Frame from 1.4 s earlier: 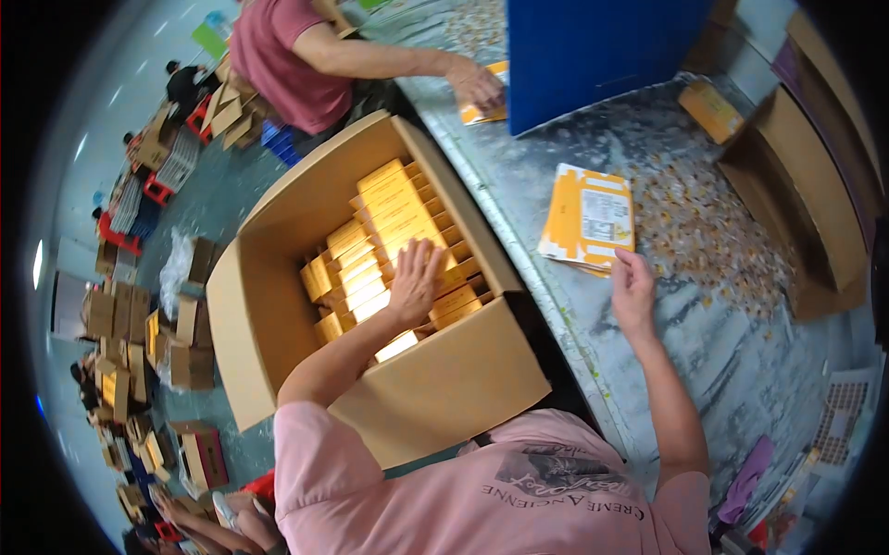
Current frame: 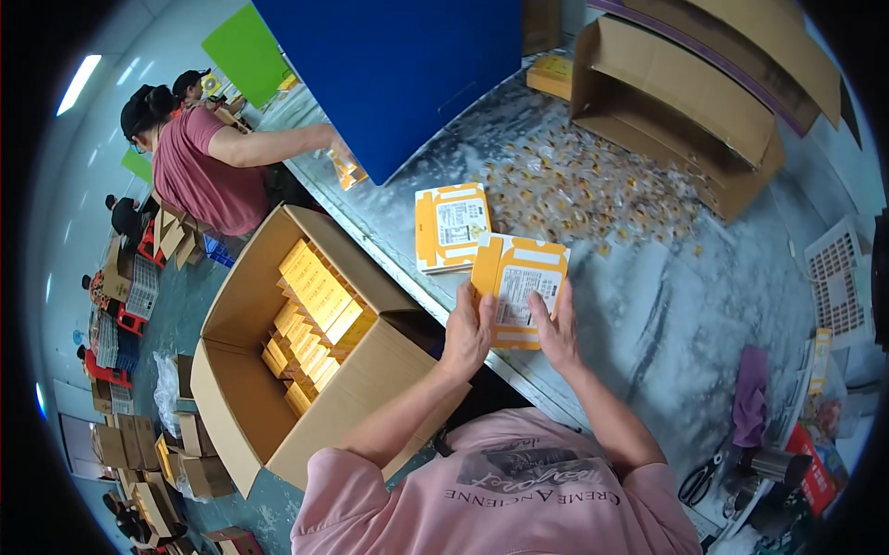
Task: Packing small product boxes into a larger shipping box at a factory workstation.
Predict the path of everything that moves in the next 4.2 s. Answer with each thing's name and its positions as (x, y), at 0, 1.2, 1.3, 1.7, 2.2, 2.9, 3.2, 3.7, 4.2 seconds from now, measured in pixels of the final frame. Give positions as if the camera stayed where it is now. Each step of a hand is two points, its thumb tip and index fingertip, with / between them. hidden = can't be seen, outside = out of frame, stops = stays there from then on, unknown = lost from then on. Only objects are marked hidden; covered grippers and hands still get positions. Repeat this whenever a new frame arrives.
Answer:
yellow and white product box: (520, 289) (581, 331) (583, 335) (591, 338) (591, 341) (580, 375) (577, 375) (558, 338) (535, 335)
left hand: (490, 296)/(479, 278) (577, 345)/(542, 309) (577, 347)/(541, 312) (575, 350)/(543, 317) (580, 351)/(556, 312) (559, 338)/(559, 343) (549, 325)/(553, 334) (532, 316)/(530, 313) (519, 376)/(522, 317)
right hand: (535, 294)/(549, 269) (595, 358)/(622, 327) (600, 358)/(621, 328) (606, 355)/(616, 335) (600, 354)/(611, 330) (614, 349)/(606, 339) (600, 360)/(607, 338) (596, 304)/(602, 280) (597, 296)/(598, 267)

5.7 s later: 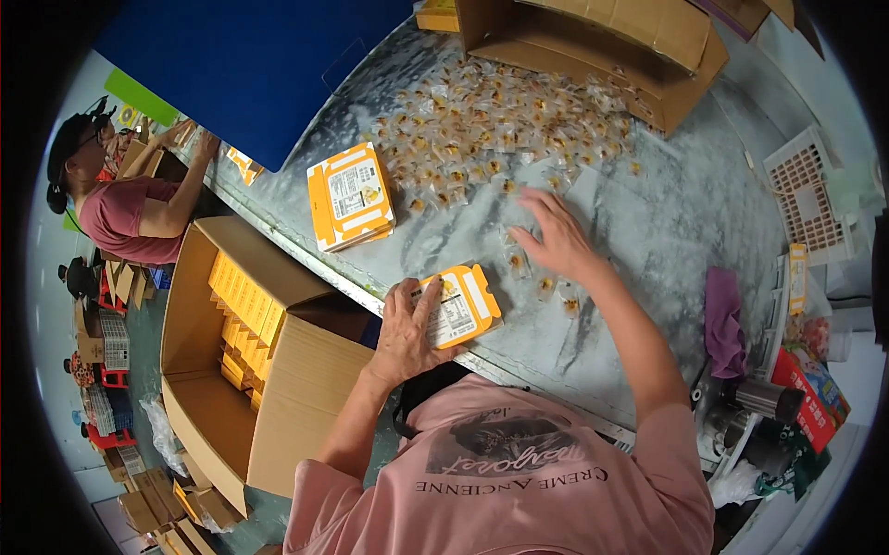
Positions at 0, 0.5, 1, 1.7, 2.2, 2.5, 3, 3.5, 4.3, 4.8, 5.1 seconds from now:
yellow and white product box: (454, 307) (462, 296) (508, 285) (498, 293) (502, 288) (550, 277) (555, 306) (538, 326) (509, 328) (363, 349) (214, 357)
bunch of wrapped candies: (538, 272) (552, 284) (551, 290) hidden hidden hidden hidden hidden hidden hidden hidden
left hand: (461, 350)/(436, 281) (460, 340)/(446, 266) (484, 325)/(506, 253) (486, 337)/(498, 263) (496, 326)/(491, 254) (549, 314)/(504, 253) (529, 301)/(507, 255) (500, 291)/(505, 291) (484, 290)/(451, 252) (345, 358)/(330, 325) (234, 350)/(215, 338)
right hand: (514, 239)/(521, 206) (540, 311)/(543, 257) (538, 324)/(552, 258) (556, 284)/(556, 260) (578, 281)/(573, 266) (552, 305)/(586, 267) (584, 300)/(594, 263) (576, 299)/(566, 285) (536, 311)/(538, 280) (452, 279)/(422, 302) (450, 276)/(436, 292)

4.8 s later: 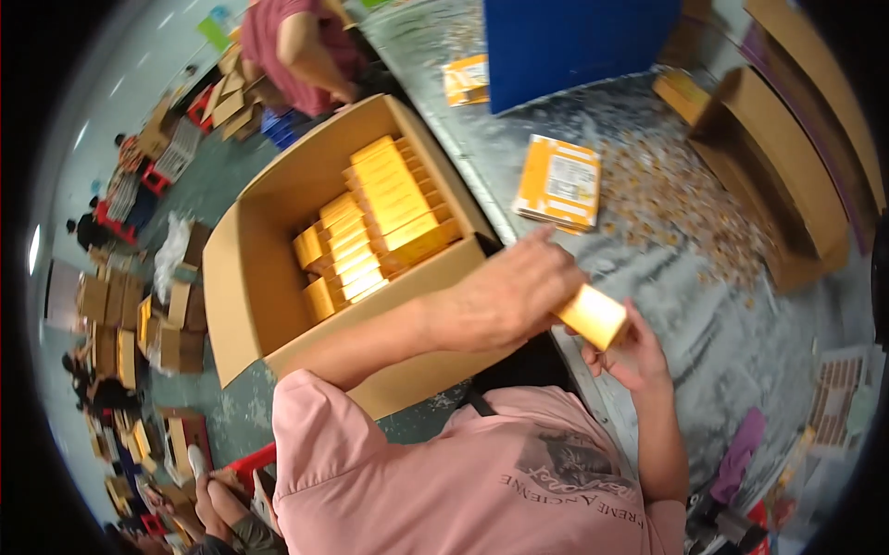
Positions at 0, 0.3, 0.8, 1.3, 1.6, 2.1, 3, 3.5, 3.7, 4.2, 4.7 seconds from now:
yellow and white product box: (586, 312) (389, 225) (420, 242) stops
yellow and white product box: (560, 180) (560, 180) (560, 180) (560, 180) (560, 180) (556, 182) (561, 175) (611, 241) (631, 295) (641, 351) (639, 374)
left hand: (552, 311)/(579, 276) (376, 232)/(362, 207) (435, 263)/(422, 229) (519, 174)/(519, 155) (534, 163)/(527, 147) (543, 159)/(521, 146) (533, 136)/(521, 140) (582, 183)/(575, 190) (599, 258)/(597, 242) (635, 344)/(615, 280) (627, 340)/(634, 307)
right hand: (631, 301)/(590, 304) (613, 297)/(585, 303) (596, 285)/(583, 288) (554, 248)/(563, 210) unknown

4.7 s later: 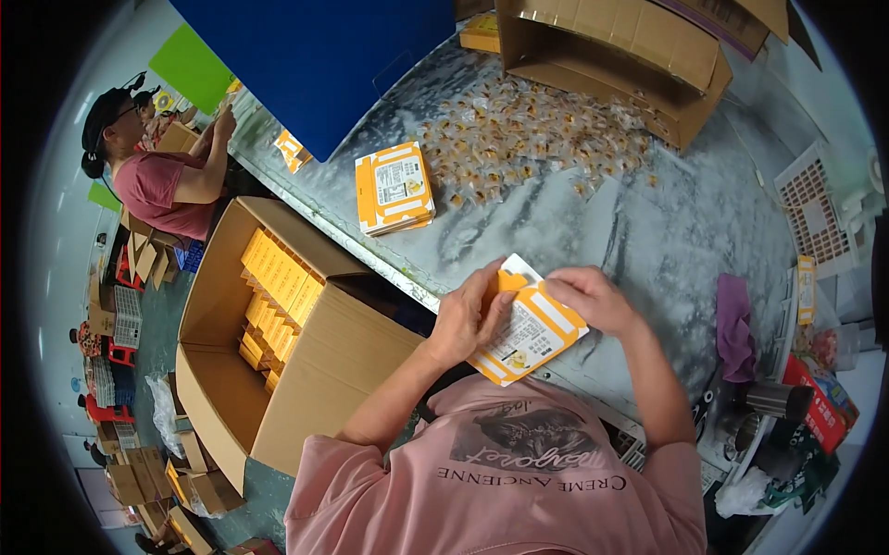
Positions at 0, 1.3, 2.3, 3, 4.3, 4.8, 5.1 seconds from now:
yellow and white product box: (524, 325) (537, 346) (528, 317) (542, 328) (518, 300) (505, 314) (493, 306)
left hand: (507, 295)/(499, 261) (537, 345)/(510, 278) (502, 311)/(473, 273) (510, 311)/(510, 290) (499, 292)/(452, 248) (519, 348)/(506, 279) (505, 354)/(502, 284)
right hand: (556, 273)/(550, 293) (547, 315)/(539, 309) (556, 310)/(573, 270) (592, 298)/(574, 289) (544, 314)/(560, 273) (518, 272)/(516, 258) (574, 176)/(584, 147)

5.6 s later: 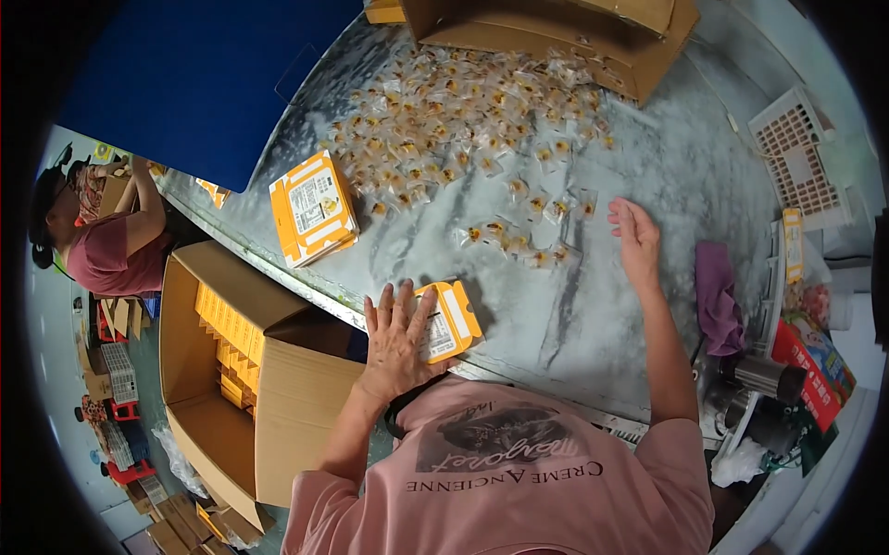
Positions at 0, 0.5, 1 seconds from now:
right hand: (622, 208)/(613, 199) (538, 212)/(543, 192) (539, 265)/(541, 227)

